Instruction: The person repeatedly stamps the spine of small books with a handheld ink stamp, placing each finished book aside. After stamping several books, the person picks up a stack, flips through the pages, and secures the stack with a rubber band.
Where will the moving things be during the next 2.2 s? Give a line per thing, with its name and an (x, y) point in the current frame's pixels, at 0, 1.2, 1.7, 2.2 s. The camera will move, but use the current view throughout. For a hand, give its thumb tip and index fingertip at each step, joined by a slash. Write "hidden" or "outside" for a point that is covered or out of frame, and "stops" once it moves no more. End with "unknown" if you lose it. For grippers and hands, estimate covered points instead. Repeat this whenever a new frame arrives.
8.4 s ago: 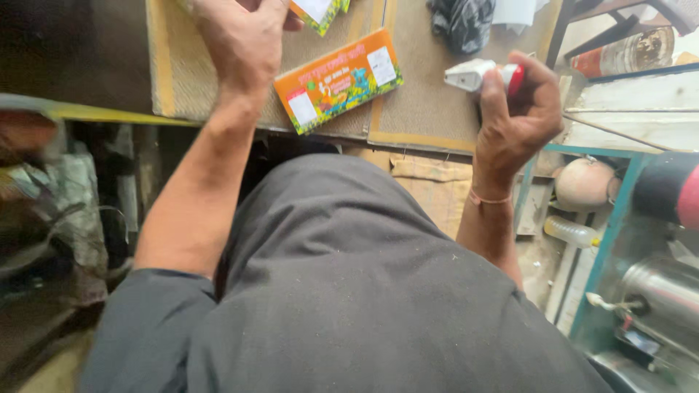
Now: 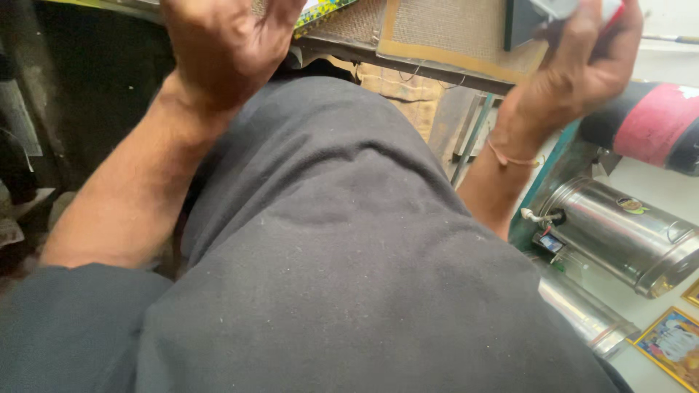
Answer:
white and red hand stamp: (570, 9) (613, 24) (651, 123) (626, 140)
right hand: (582, 12)/(592, 3) (670, 60)/(642, 40) (686, 127)/(672, 108) (653, 156)/(639, 137)

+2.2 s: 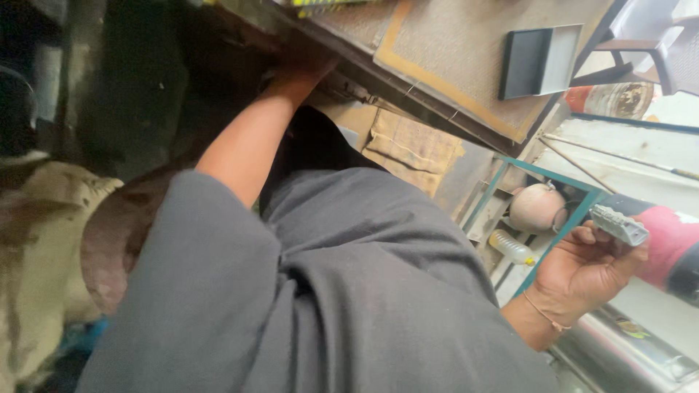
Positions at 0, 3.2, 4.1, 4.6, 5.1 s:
white and red hand stamp: (618, 227) (552, 34) (515, 45) (500, 52) (510, 34)
left hand: (343, 49)/(337, 31) (341, 31)/outside outside outside outside
right hand: (645, 248)/(631, 228) (566, 35)/(601, 18) (530, 44)/(563, 26) (499, 59)/(537, 41) (512, 36)/(551, 17)

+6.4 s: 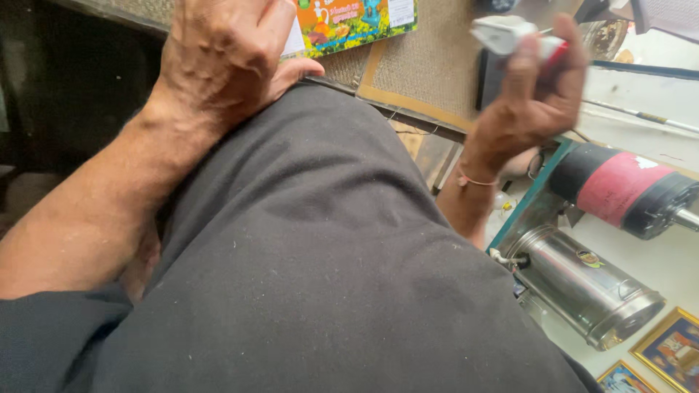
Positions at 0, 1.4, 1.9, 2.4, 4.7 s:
white and red hand stamp: (516, 38) hidden (428, 29) (525, 106) (534, 78)
right hand: (530, 36)/(563, 17) (430, 22)/(459, 56) (419, 15)/(434, 32) (541, 106)/(556, 97) (547, 71)/(556, 76)

